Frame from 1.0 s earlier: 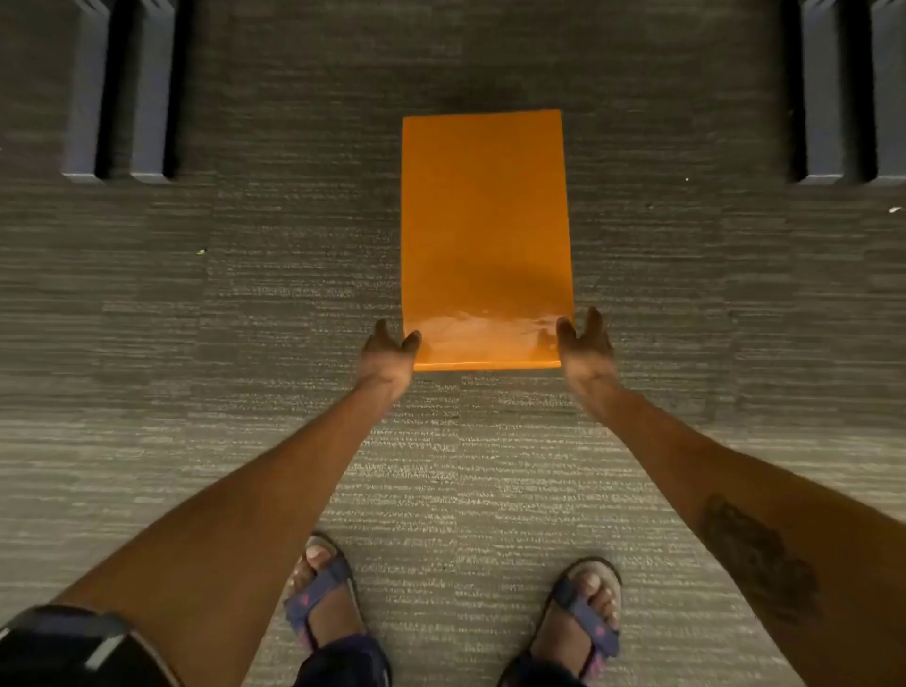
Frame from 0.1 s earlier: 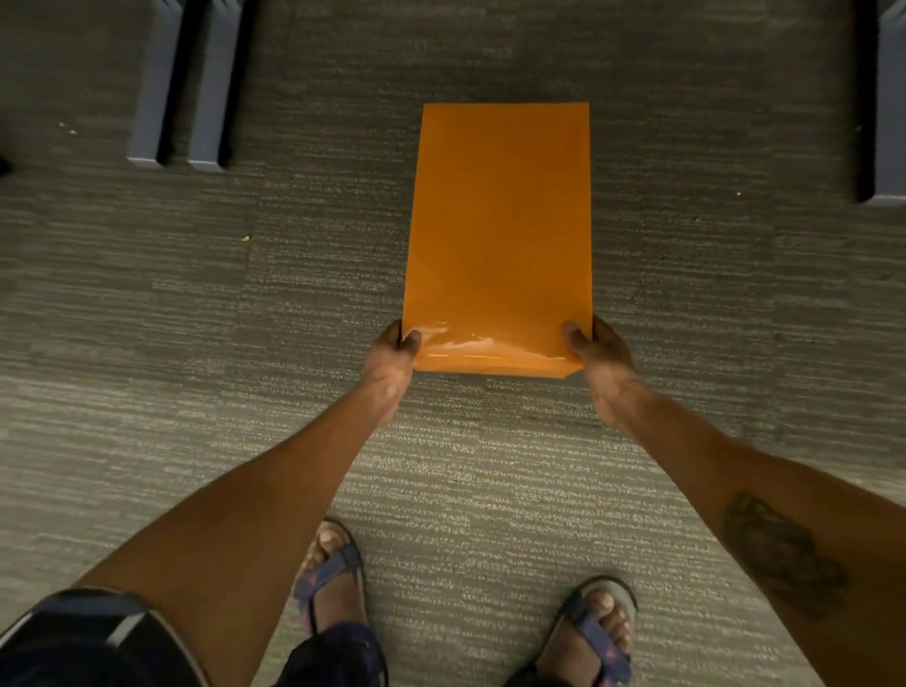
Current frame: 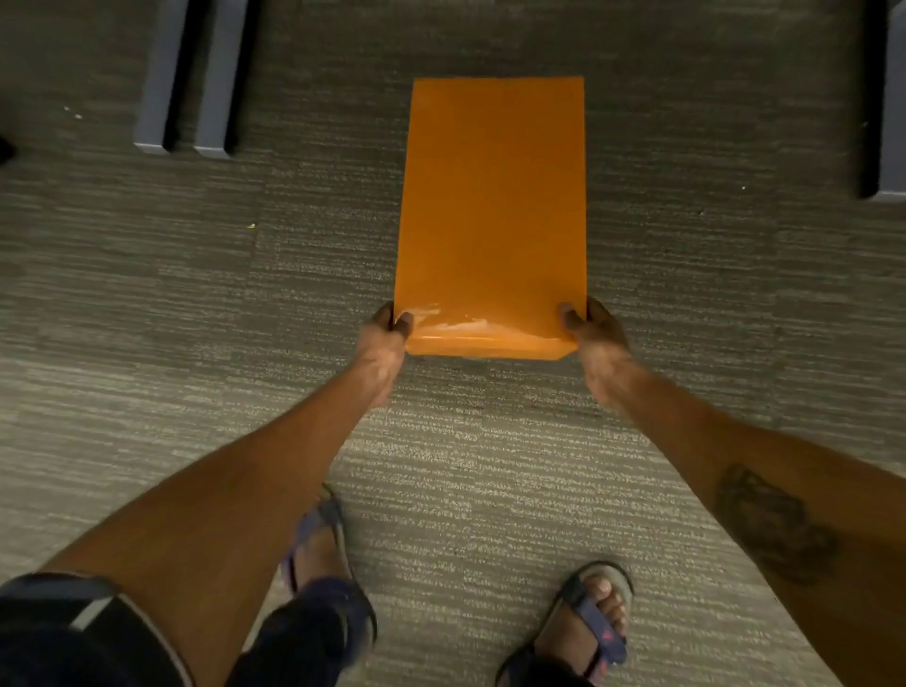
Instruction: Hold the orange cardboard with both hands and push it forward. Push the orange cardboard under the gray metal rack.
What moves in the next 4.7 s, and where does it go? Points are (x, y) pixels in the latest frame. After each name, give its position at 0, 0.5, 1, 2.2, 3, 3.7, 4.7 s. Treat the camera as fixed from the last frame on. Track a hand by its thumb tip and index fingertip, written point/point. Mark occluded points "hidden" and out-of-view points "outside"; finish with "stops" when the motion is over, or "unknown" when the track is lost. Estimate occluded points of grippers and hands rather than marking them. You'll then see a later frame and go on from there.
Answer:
orange cardboard box: (494, 215) (400, 143) (356, 106) (350, 114) (338, 100) (249, 25) (237, 24)
left hand: (407, 316)/(406, 302) (319, 241)/(331, 240) (284, 197)/(298, 207) (293, 184)/(271, 163) (293, 182)/(287, 180) (211, 93)/(212, 97) (210, 118)/(185, 90)
right hand: (559, 302)/(560, 290) (460, 232)/(466, 226) (416, 186)/(421, 183) (420, 195)/(450, 175) (412, 181)/(407, 191) (333, 91)/(329, 103) (290, 103)/(324, 87)

